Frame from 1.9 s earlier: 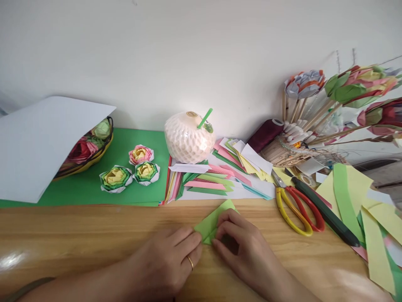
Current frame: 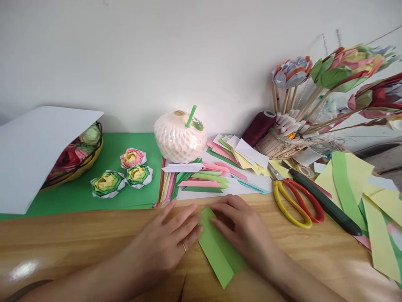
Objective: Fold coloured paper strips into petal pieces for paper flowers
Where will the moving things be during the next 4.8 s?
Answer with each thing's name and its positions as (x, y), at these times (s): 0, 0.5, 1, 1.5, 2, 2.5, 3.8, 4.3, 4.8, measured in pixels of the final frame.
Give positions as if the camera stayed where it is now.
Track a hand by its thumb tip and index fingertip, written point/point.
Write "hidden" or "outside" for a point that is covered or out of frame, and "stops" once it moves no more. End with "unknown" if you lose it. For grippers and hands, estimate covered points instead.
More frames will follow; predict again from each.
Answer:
light green paper strip: (219, 247) (219, 249) (219, 249) (218, 249) (220, 247) (216, 228) (204, 220) stops
left hand: (191, 240)/(202, 228) (188, 236)/(201, 225) (189, 238)/(202, 225) (188, 237)/(201, 226) (183, 238)/(200, 226) (184, 238)/(205, 240) (190, 260)/(201, 250) (192, 256)/(206, 243) (202, 245)/(201, 248)
right hand: (216, 216)/(208, 211) (214, 220)/(208, 222) (215, 223)/(208, 224) (215, 224)/(206, 220) (238, 229)/(229, 239) (230, 236)/(225, 247) (213, 229)/(214, 237) (214, 229)/(215, 236) (214, 227)/(216, 230)

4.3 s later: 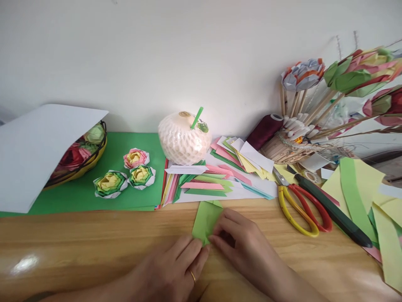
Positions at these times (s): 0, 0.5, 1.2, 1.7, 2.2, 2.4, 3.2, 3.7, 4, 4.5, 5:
light green paper strip: (207, 223) (207, 223) (207, 226) (209, 240) (210, 257) (219, 256) (221, 252) stops
left hand: (194, 263)/(209, 248) (205, 251)/(203, 254) (199, 274)/(209, 255) (192, 242)/(198, 231) (197, 244)/(207, 232) (199, 252)/(209, 238) (200, 255)/(208, 231) (200, 255)/(211, 231) (201, 257)/(210, 233) stops
right hand: (216, 234)/(218, 242) (216, 232)/(219, 235) (214, 240)/(218, 247) (216, 274)/(204, 271) (221, 224)/(220, 226) (219, 217)/(216, 223) (223, 225)/(214, 226) (225, 238)/(212, 230) (226, 240)/(212, 232) (225, 243)/(216, 242) (227, 238)/(215, 227)

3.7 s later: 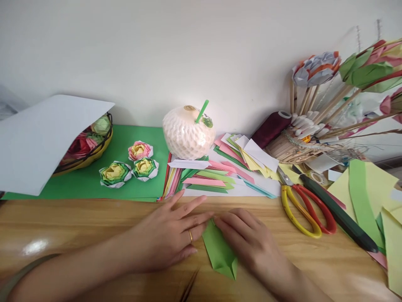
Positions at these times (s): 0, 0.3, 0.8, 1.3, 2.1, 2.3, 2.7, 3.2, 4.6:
light green paper strip: (220, 247) (220, 249) (219, 248) (221, 247) (212, 221) (212, 218) (214, 217) (213, 213) (213, 211)
left hand: (199, 248)/(211, 225) (200, 249)/(210, 228) (200, 249)/(210, 227) (200, 249)/(209, 228) (196, 239)/(196, 233) (198, 233)/(199, 232) (198, 222)/(199, 230) (199, 218)/(198, 226) (194, 211)/(197, 220)
right hand: (225, 232)/(212, 224) (226, 234)/(213, 226) (225, 237)/(215, 236) (227, 232)/(215, 222) (233, 233)/(229, 234) (231, 232)/(228, 228) (230, 227)/(229, 232) (230, 221)/(229, 228) (226, 211)/(230, 223)

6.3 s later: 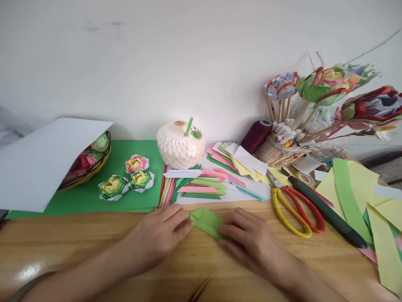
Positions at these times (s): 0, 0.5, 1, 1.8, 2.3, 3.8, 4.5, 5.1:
light green paper strip: (207, 222) (212, 240) (208, 236) (212, 227) (211, 225) (210, 219) stops
left hand: (188, 228)/(190, 226) (203, 227)/(206, 219) (202, 228)/(204, 230) (202, 224)/(207, 220) (201, 228)/(199, 232) (196, 221)/(196, 230) (194, 218)/(194, 226) (191, 219)/(198, 219)
right hand: (221, 237)/(218, 237) (222, 227)/(211, 219) (220, 226)/(212, 220) (234, 232)/(213, 223) (229, 227)/(223, 226) (226, 218)/(225, 226) stops

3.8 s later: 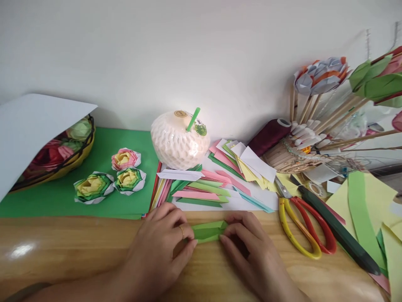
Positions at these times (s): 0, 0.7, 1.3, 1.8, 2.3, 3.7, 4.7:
light green paper strip: (208, 232) (207, 231) (207, 231) (209, 233) (210, 233) (206, 240) (205, 232)
left hand: (191, 234)/(190, 245) (189, 229)/(189, 240) (185, 229)/(194, 230) (195, 241)/(209, 237) (195, 262)/(206, 238) (186, 259)/(194, 248) (188, 225)/(188, 231)
right hand: (227, 233)/(225, 242) (225, 231)/(226, 240) (226, 230)/(226, 240) (226, 238)/(211, 230) (218, 260)/(206, 234) (227, 261)/(220, 253) (221, 227)/(220, 235)

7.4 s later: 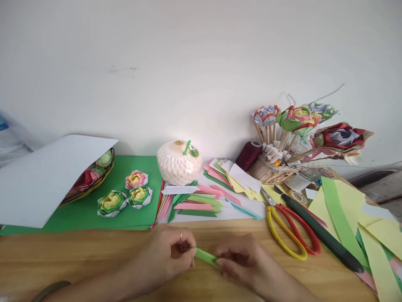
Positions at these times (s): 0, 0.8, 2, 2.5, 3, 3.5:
light green paper strip: (207, 257) (209, 256) (194, 205) stops
left hand: (192, 250)/(190, 263) (200, 253)/(193, 263) (160, 213)/(162, 227) unknown
right hand: (216, 260)/(217, 268) (223, 256)/(223, 268) (227, 196)/(219, 190) (223, 175)/(222, 172) (220, 172)/(220, 164) (230, 168)/(230, 159)

